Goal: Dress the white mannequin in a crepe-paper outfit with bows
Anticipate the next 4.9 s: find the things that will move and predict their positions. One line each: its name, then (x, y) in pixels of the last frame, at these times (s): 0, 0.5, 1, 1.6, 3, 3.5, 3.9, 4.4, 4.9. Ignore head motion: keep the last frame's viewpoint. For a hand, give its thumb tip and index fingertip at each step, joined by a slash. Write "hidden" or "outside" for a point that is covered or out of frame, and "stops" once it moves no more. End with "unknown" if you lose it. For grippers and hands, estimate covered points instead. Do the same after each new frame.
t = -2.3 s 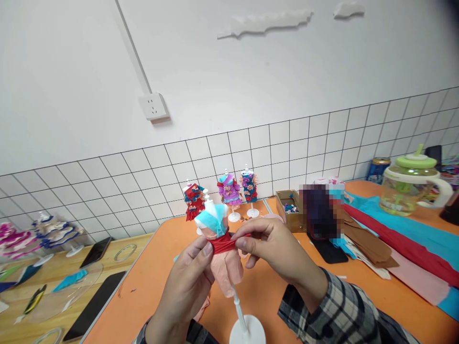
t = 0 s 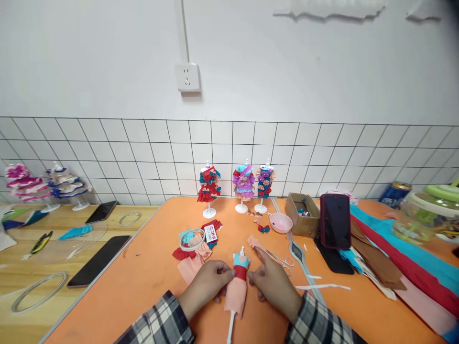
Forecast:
short piece of white double-sided tape: (314, 277) (314, 277) (314, 274) (313, 274) (253, 255) (249, 249) (254, 238) (245, 250) (243, 249)
left hand: (238, 270)/(232, 279) (236, 265)/(231, 271) (218, 261)/(213, 267) (216, 268)/(211, 275) (244, 262)/(254, 270) (243, 256)/(250, 267) (236, 241)/(242, 246) (244, 251)/(249, 265) (238, 252)/(246, 263)
right hand: (247, 272)/(247, 254) (337, 267)/(333, 266) (320, 269)/(321, 277) (314, 269)/(316, 277) (257, 247)/(254, 251) (257, 235)/(248, 244) (256, 234)/(257, 239) (252, 248)/(244, 250) (250, 254)/(241, 255)

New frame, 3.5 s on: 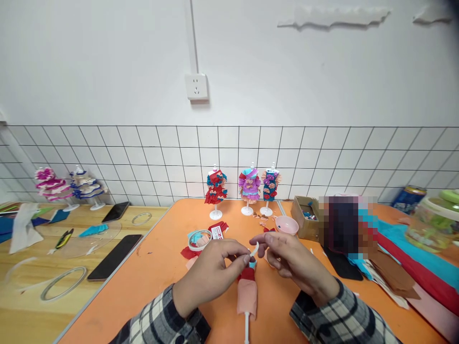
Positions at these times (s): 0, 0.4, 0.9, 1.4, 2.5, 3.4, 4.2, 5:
short piece of white double-sided tape: (255, 249) (260, 239) (251, 251) (249, 250) (253, 259) (252, 248) (250, 250) (247, 249)
left hand: (249, 256)/(256, 267) (243, 242)/(248, 247) (250, 252)/(256, 266) (245, 253)/(252, 264) (246, 261)/(251, 277) (248, 255)/(251, 272) (246, 253)/(253, 267) (240, 258)/(246, 272)
right hand: (262, 237)/(254, 245) (262, 235)/(263, 241) (258, 249)/(250, 251) (256, 254)/(247, 255) (258, 255)/(255, 257) (266, 245)/(260, 247) (258, 253)/(251, 256) (257, 254)/(250, 250)

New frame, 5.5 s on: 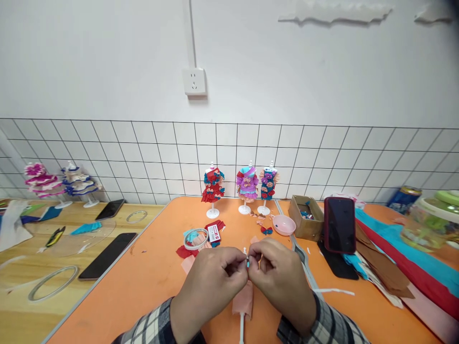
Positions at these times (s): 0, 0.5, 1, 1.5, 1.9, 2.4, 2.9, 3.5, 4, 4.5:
short piece of white double-sided tape: (246, 254) (243, 248) (246, 249) (247, 251) (249, 252) (253, 243) (303, 192) hidden hidden hidden
left hand: (237, 265)/(244, 276) (241, 255)/(248, 272) (242, 259)/(251, 265) (241, 259)/(248, 267) (238, 264)/(250, 275) (241, 255)/(244, 266) (226, 292)/(224, 303) (222, 304)/(227, 312) stops
right hand: (255, 258)/(251, 262) (252, 257)/(245, 259) (254, 257)/(248, 260) (254, 257)/(246, 261) (253, 257)/(251, 260) (256, 241)/(256, 243) (305, 189)/(306, 187) (302, 200)/(302, 199) (298, 199)/(299, 194) (271, 210)/(265, 213)

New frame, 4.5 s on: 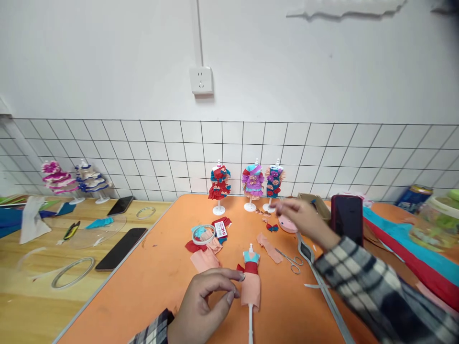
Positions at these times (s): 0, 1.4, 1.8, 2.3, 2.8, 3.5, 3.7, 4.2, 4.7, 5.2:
white mannequin in blue, red and peach crepe-paper dress: (251, 280) (251, 280) (251, 280) (245, 309) (248, 318) (246, 317) (246, 318) (246, 323) stops
left hand: (231, 291)/(239, 299) (253, 298)/(244, 292) (248, 299)/(243, 282) (222, 335)/(241, 311) (244, 336)/(252, 314) (243, 334)/(251, 300) (244, 335)/(257, 304) (243, 340)/(257, 314) (243, 341)/(258, 310) (245, 342)/(258, 316)
right hand: (279, 206)/(272, 209) (275, 260)/(262, 248) (272, 278)/(262, 233) (258, 319)/(246, 259) (261, 301)/(256, 285) (255, 294)/(250, 300) (254, 297)/(250, 301) (254, 303)/(252, 305) (258, 308)/(251, 312) (260, 303)/(255, 312)

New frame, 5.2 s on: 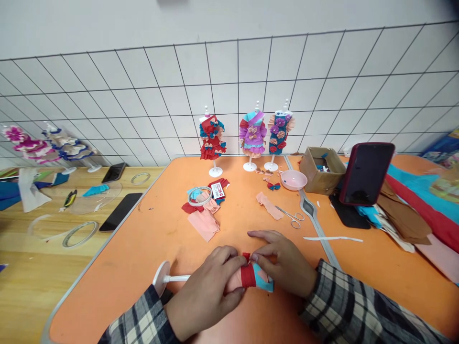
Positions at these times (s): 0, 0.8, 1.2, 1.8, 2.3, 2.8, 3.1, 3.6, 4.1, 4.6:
right hand: (255, 257)/(249, 264) (257, 250)/(255, 260) (255, 250)/(250, 252) (251, 251)/(249, 266) (252, 258)/(249, 268) (257, 246)/(252, 251) (248, 255)/(246, 253) (248, 253)/(246, 255) (250, 259)/(249, 263) (250, 259)/(247, 252)

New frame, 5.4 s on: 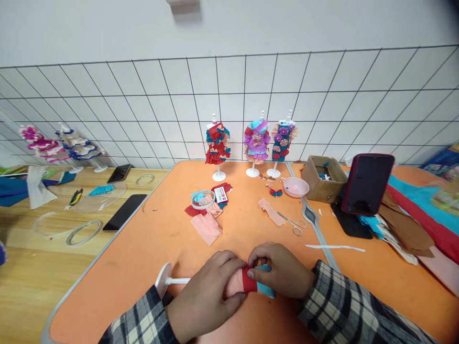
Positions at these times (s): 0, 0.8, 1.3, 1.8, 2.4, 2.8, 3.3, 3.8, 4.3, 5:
white mannequin in blue, red and peach crepe-paper dress: (241, 281) (241, 280) (240, 282) (241, 282) (241, 289) (231, 267) (241, 205) (243, 224) (247, 195) (229, 196)
left hand: (240, 294)/(252, 274) (236, 296)/(245, 260) (239, 293)/(250, 272) (241, 293)/(248, 278) (241, 300)/(253, 281) (222, 274)/(239, 264) (233, 223)/(248, 184) (260, 237)/(260, 224) (240, 175)/(227, 157) (226, 184)/(214, 145)
right hand: (251, 274)/(250, 271) (251, 276)/(248, 271) (251, 276)/(251, 273) (253, 278)/(253, 276) (254, 284)/(254, 287) (250, 283)/(253, 237) (269, 222)/(270, 179) (266, 244)/(262, 195) (266, 225)/(277, 165) (243, 236)/(239, 249)

